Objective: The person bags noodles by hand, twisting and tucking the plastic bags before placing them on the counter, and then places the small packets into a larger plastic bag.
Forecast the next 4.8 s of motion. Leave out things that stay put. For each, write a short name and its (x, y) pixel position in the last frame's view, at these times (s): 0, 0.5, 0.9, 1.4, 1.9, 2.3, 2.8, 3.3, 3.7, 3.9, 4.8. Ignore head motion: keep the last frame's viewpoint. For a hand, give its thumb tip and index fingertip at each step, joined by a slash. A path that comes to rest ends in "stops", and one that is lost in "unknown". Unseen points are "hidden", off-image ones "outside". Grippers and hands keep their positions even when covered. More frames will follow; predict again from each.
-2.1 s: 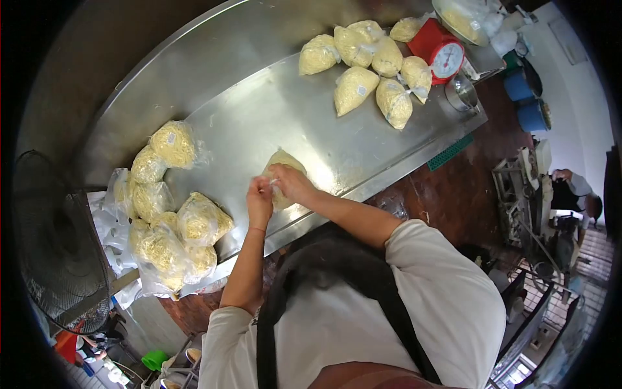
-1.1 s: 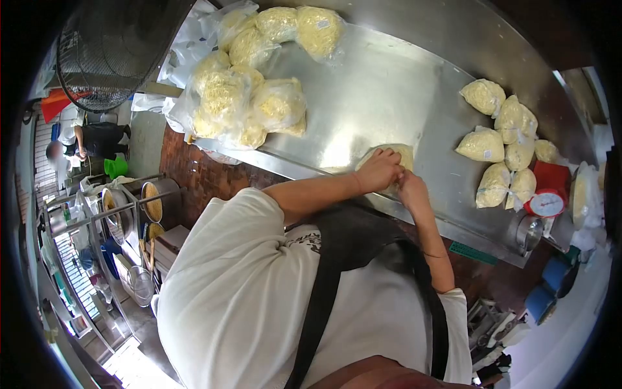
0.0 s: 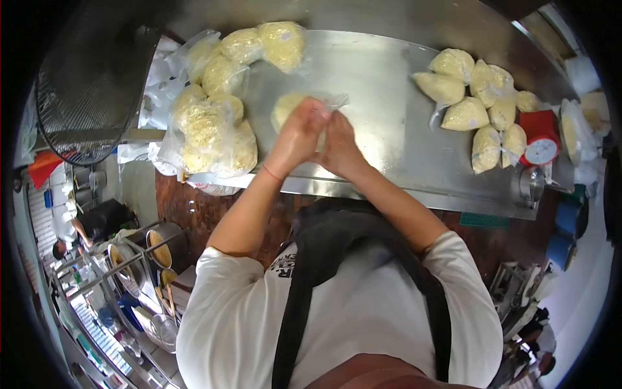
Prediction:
clear bag of yellow noodles: (294, 115) (353, 143) (344, 144) (352, 139) (378, 119) (372, 123) (343, 130) (349, 141) (351, 139) (349, 137) (464, 86)
clear bag of yellow noodles: (283, 46) (283, 46) (283, 46) (283, 46) (283, 46) (283, 46) (283, 46) (283, 46) (283, 46) (283, 46) (306, 38)
left hand: (325, 113)/(321, 108) (348, 115)/(352, 117) (320, 129)/(320, 119) (337, 133)/(323, 111) (374, 104)/(370, 99) (371, 148)/(368, 150) (355, 130)/(359, 126) (348, 120)/(351, 114) (358, 130)/(364, 125) (371, 131)/(371, 128) (279, 18)/(286, 23)
right hand: (311, 149)/(319, 110) (357, 157)/(370, 120) (343, 146)/(344, 136) (348, 136)/(346, 118) (378, 122)/(376, 113) (380, 151)/(377, 151) (362, 118)/(367, 111) (352, 128)/(357, 119) (369, 129)/(372, 128) (371, 124)/(374, 126) (377, 117)/(390, 85)

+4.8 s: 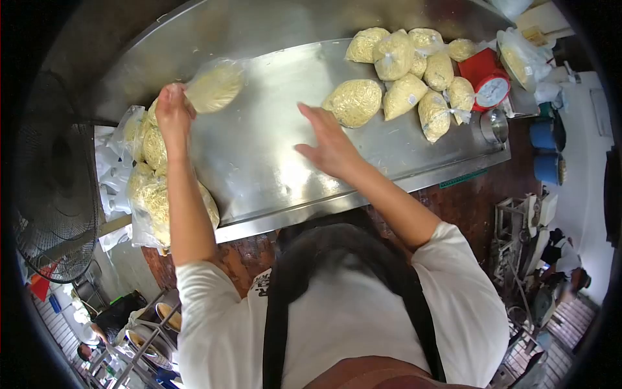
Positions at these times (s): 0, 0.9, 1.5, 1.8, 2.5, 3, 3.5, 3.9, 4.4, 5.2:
clear bag of yellow noodles: (214, 88) (286, 152) (300, 158) (292, 154) (301, 126) (294, 146) (298, 163) (302, 166) (357, 111) (264, 89)
clear bag of yellow noodles: (155, 199) (155, 199) (155, 199) (155, 199) (155, 199) (155, 199) (155, 199) (155, 199) (155, 199) (197, 202)
left hand: (176, 86)/(186, 87) (243, 135)/(253, 139) (280, 156)/(282, 141) (278, 141)/(282, 136) (237, 131)/(261, 124) (295, 173)/(297, 167) (276, 170)/(275, 160) (282, 170)/(284, 162) (326, 112)/(321, 87) (159, 182)/(167, 180)
right hand: (299, 144)/(299, 109) (303, 181)/(284, 163) (285, 168)/(291, 142) (288, 168)/(292, 137) (279, 159)/(279, 150) (297, 157)/(299, 157) (284, 166)/(278, 152) (294, 173)/(287, 165) (365, 92)/(367, 89) (238, 215)/(219, 185)

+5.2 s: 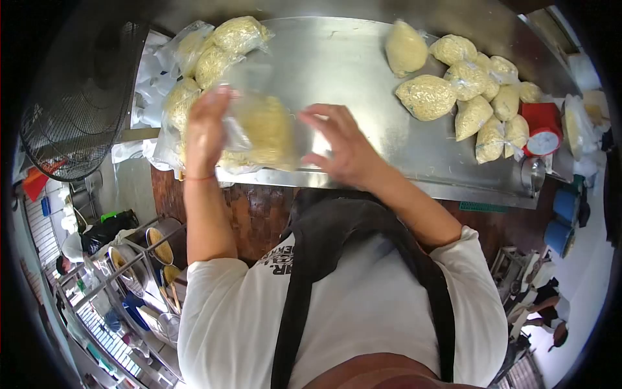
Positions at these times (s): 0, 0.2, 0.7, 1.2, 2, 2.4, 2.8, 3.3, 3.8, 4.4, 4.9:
clear bag of yellow noodles: (259, 129) (329, 127) (354, 142) (358, 134) (389, 126) (360, 124) (362, 121) (366, 127) (406, 126) (427, 56) (427, 56)
clear bag of yellow noodles: (240, 143) (240, 143) (240, 143) (240, 143) (240, 143) (240, 143) (240, 143) (240, 143) (240, 143) (231, 148) (321, 131)
left hand: (225, 93)/(231, 94) (302, 99)/(304, 105) (336, 125)/(337, 111) (359, 117)/(361, 111) (368, 123)/(381, 139) (358, 144)/(358, 143) (347, 130)/(351, 122) (353, 124)/(356, 118) (421, 94)/(418, 94) (229, 138)/(229, 137) (290, 126)/(282, 98)
right hand: (307, 157)/(303, 117) (331, 147)/(329, 139) (346, 133)/(348, 119) (343, 152)/(358, 129) (374, 160)/(372, 152) (369, 134)/(367, 136) (357, 125)/(359, 115) (358, 133)/(357, 125) (433, 84)/(432, 84) (296, 160)/(291, 130) (338, 119)/(333, 112)

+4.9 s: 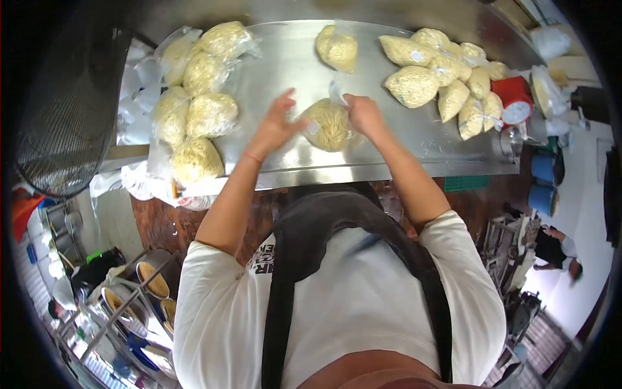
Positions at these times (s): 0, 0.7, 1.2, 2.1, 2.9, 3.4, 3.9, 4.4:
clear bag of yellow noodles: (328, 124) (337, 118) (341, 121) (358, 103) (339, 119) (349, 117) (440, 38) (440, 38)
clear bag of yellow noodles: (195, 162) (195, 162) (195, 162) (195, 162) (195, 162) (195, 162) (199, 163) (226, 160)
left hand: (306, 120)/(294, 93) (332, 87)/(329, 72) (343, 94)/(345, 95) (379, 121)/(378, 130) (334, 109)/(334, 102) (373, 103)/(376, 104) (207, 119)/(171, 121) (241, 129)/(243, 119)
right hand: (347, 110)/(340, 105) (349, 95)/(348, 94) (335, 127)/(345, 98) (391, 133)/(387, 131) (346, 113)/(346, 102) (371, 103)/(373, 104) (428, 84)/(425, 82) (252, 173)/(250, 122)

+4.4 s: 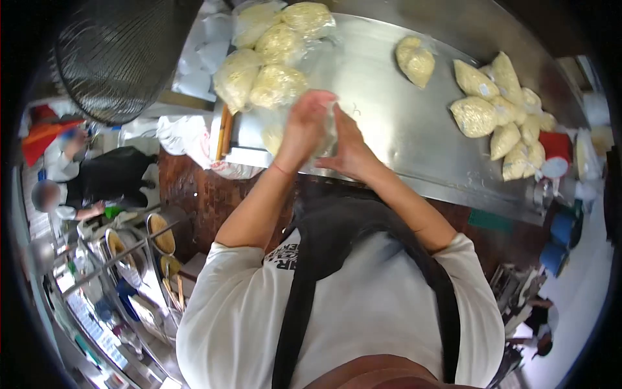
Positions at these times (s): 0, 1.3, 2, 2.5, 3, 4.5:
clear bag of yellow noodles: (290, 136) (394, 124) (418, 107) (380, 125) (377, 127) (495, 102)
left hand: (328, 109)/(331, 100) (397, 103)/(401, 98) (421, 103)/(435, 123) (398, 129)/(403, 124) (390, 118)/(392, 108) (407, 55)/(385, 21)
right hand: (319, 157)/(334, 106) (387, 133)/(404, 116) (423, 146)/(422, 128) (404, 117)/(403, 114) (395, 124)/(398, 114) (528, 106)/(527, 106)

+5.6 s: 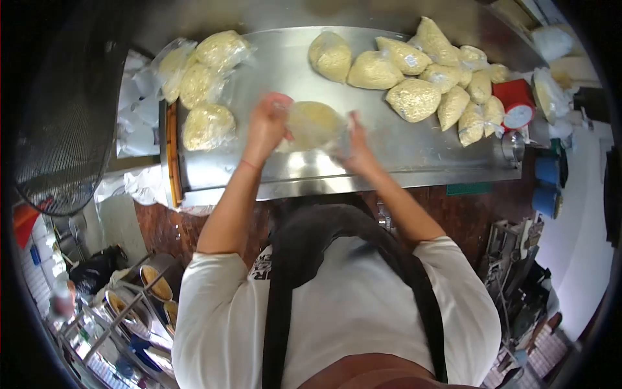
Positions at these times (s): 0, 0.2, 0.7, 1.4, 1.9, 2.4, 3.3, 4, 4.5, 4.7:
clear bag of yellow noodles: (311, 125) (318, 127) (321, 131) (334, 84) (314, 136) (313, 135) (325, 142) (403, 43) (361, 34) (361, 34)
clear bag of yellow noodles: (209, 127) (209, 127) (209, 127) (209, 127) (209, 127) (209, 127) (209, 127) (209, 127) (206, 130) (241, 136)
left hand: (289, 107)/(292, 102) (313, 117)/(312, 100) (306, 105)/(311, 106) (285, 97)/(307, 107) (314, 142)/(314, 139) (299, 138)/(302, 130) (319, 151)/(322, 140) (388, 57)/(379, 22) (196, 110)/(197, 109) (219, 107)/(226, 113)
right hand: (333, 137)/(352, 108) (305, 130)/(309, 118) (303, 145)/(312, 113) (314, 119)/(308, 102) (320, 128)/(321, 134) (310, 133)/(309, 117) (332, 154)/(331, 150) (447, 47)/(467, 46) (283, 154)/(280, 132) (246, 152)/(252, 110)

